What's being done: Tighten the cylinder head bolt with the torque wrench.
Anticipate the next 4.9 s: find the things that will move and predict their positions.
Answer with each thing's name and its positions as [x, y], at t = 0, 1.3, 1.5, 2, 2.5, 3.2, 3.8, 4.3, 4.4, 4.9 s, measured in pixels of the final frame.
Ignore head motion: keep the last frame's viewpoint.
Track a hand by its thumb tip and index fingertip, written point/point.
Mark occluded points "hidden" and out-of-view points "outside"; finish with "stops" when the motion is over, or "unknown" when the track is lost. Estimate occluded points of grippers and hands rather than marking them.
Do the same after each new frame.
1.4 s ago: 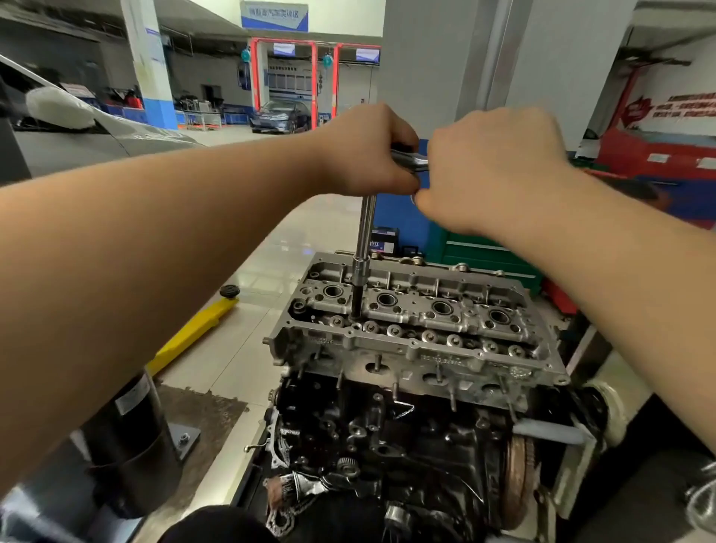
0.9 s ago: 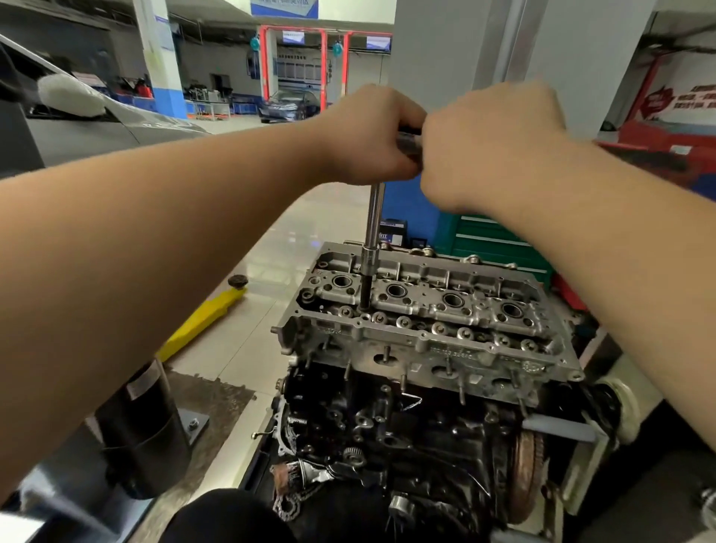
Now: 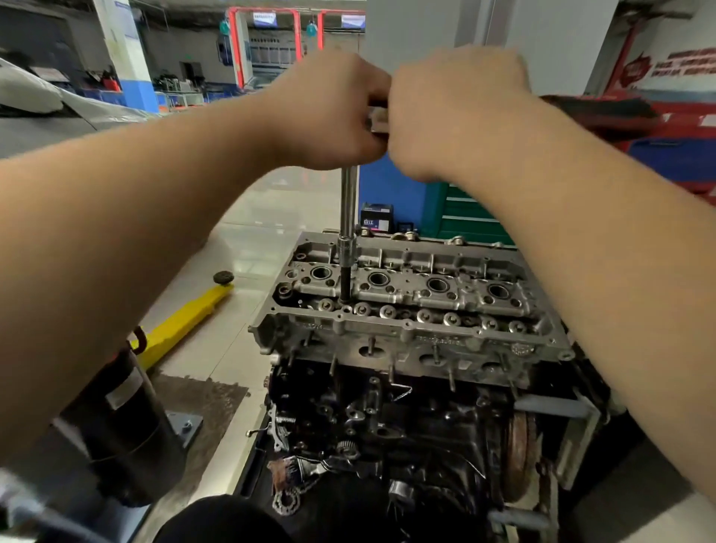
ratchet torque wrench with socket extension: [379, 120] [384, 123] [377, 126] [376, 145] [370, 128] [389, 121] [387, 121] [375, 123] [390, 123] [385, 125]
left hand: [375, 133]/[355, 133] [378, 132]/[380, 133] [352, 124]/[349, 129] [369, 131]/[374, 129] [376, 133]/[366, 135] [374, 126]/[362, 133] [371, 127]/[356, 131] [369, 130]/[370, 130] [360, 122]/[344, 131] [371, 127]/[365, 133]
right hand: [419, 116]/[426, 116] [421, 133]/[423, 129] [400, 119]/[404, 120] [394, 127]/[381, 135] [409, 117]/[419, 128] [424, 120]/[429, 128] [413, 122]/[415, 127] [405, 120]/[411, 121] [402, 120]/[403, 130] [408, 122]/[415, 129]

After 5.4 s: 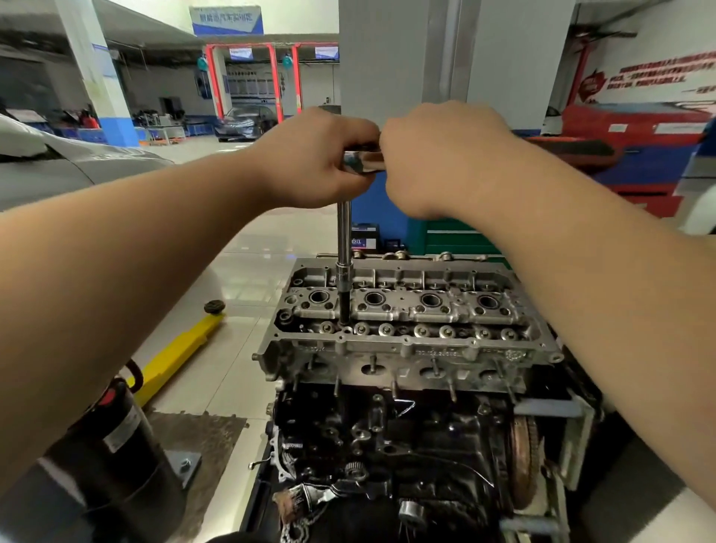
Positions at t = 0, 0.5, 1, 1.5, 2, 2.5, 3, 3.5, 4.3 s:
ratchet torque wrench with socket extension: [365, 161] [359, 161] [388, 177] [396, 157] [389, 172] [423, 162] [423, 154] [410, 148] [408, 161]
left hand: [360, 172]/[368, 164] [365, 176]/[360, 173] [384, 161]/[384, 157] [394, 157]/[376, 160] [366, 172]/[366, 163] [415, 171]/[374, 174] [402, 164]/[384, 178] [372, 157]/[363, 167] [405, 159]/[383, 171]
right hand: [405, 156]/[411, 160] [395, 162]/[408, 164] [407, 159]/[397, 157] [418, 158]/[440, 160] [394, 169]/[387, 155] [457, 167]/[457, 162] [460, 163]/[486, 161] [416, 153]/[438, 157] [426, 168]/[442, 158]

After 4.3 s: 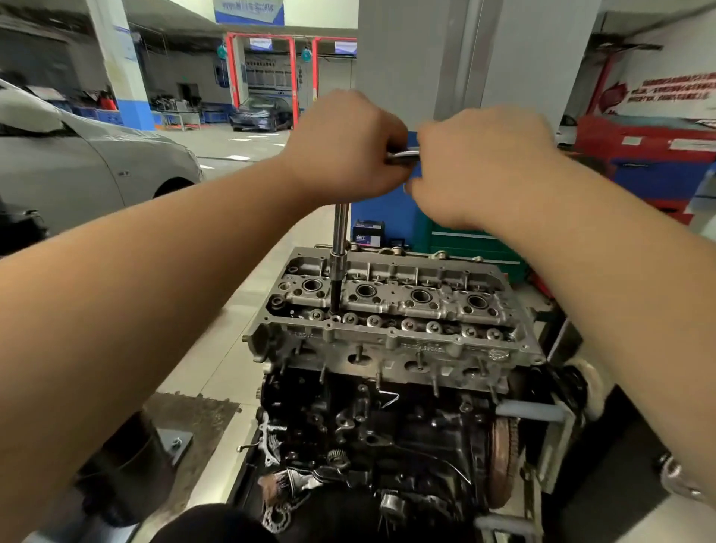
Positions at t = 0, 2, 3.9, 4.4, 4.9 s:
ratchet torque wrench with socket extension: [403, 156] hidden [336, 171] [328, 195] [347, 171]

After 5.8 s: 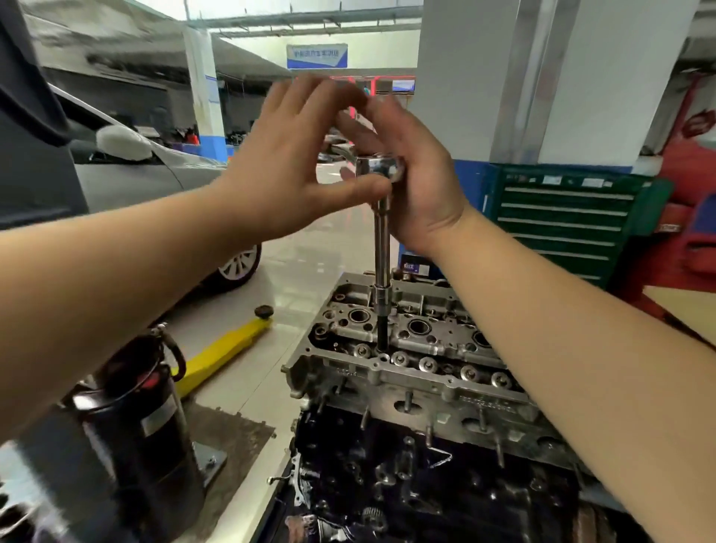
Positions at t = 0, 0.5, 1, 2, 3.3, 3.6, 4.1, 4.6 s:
ratchet torque wrench with socket extension: [381, 170] [380, 164] [285, 177] [272, 178] [387, 181] [275, 171] [402, 172] [275, 178]
left hand: [385, 182]/[362, 111] [423, 182]/[323, 195] [453, 146]/[396, 185] [415, 147]/[393, 170] [422, 162]/[399, 180] [410, 151]/[379, 173] [437, 172]/[408, 180] unknown
right hand: [383, 103]/[339, 103] [418, 161]/[361, 234] [403, 223]/[402, 249] [388, 241]/[393, 252] [364, 211]/[365, 251] [366, 241]/[382, 259] [375, 229]/[372, 269] [344, 263]/[384, 284]

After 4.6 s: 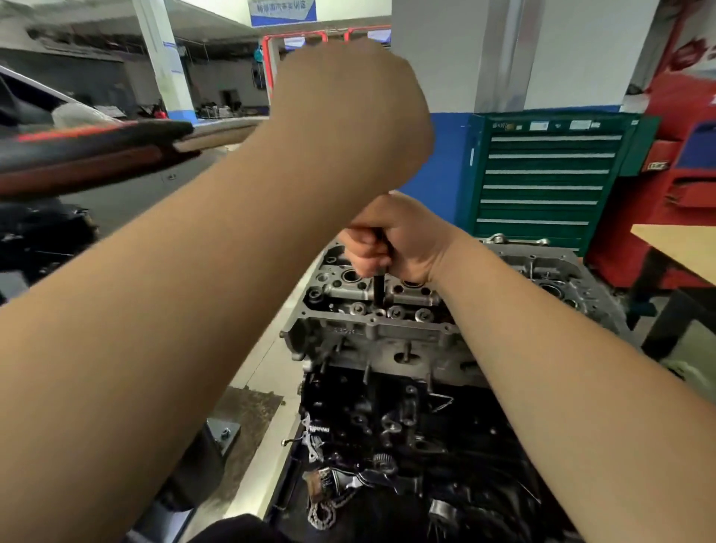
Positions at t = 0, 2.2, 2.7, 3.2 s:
ratchet torque wrench with socket extension: [246, 131] [395, 120] [410, 110] [421, 103]

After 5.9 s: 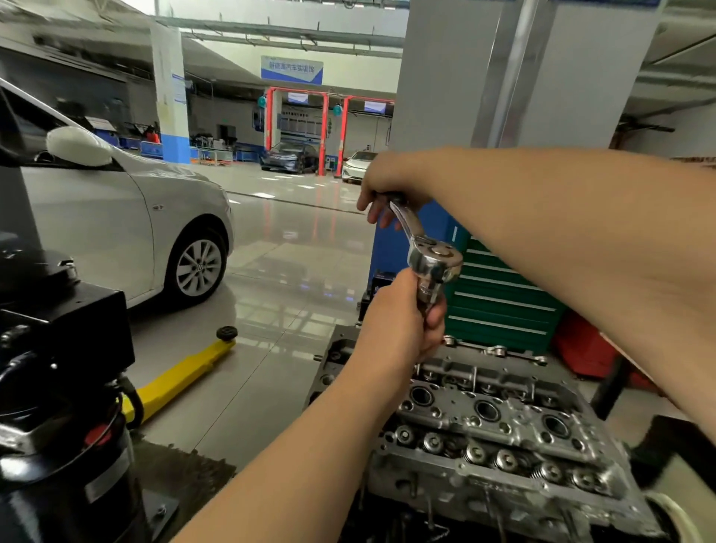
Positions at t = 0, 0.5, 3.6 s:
left hand: [406, 277]/[416, 303] [412, 270]/[433, 305] [427, 271]/[434, 344]
right hand: [367, 202]/[366, 211] [466, 198]/[485, 243] [468, 205]/[469, 225]

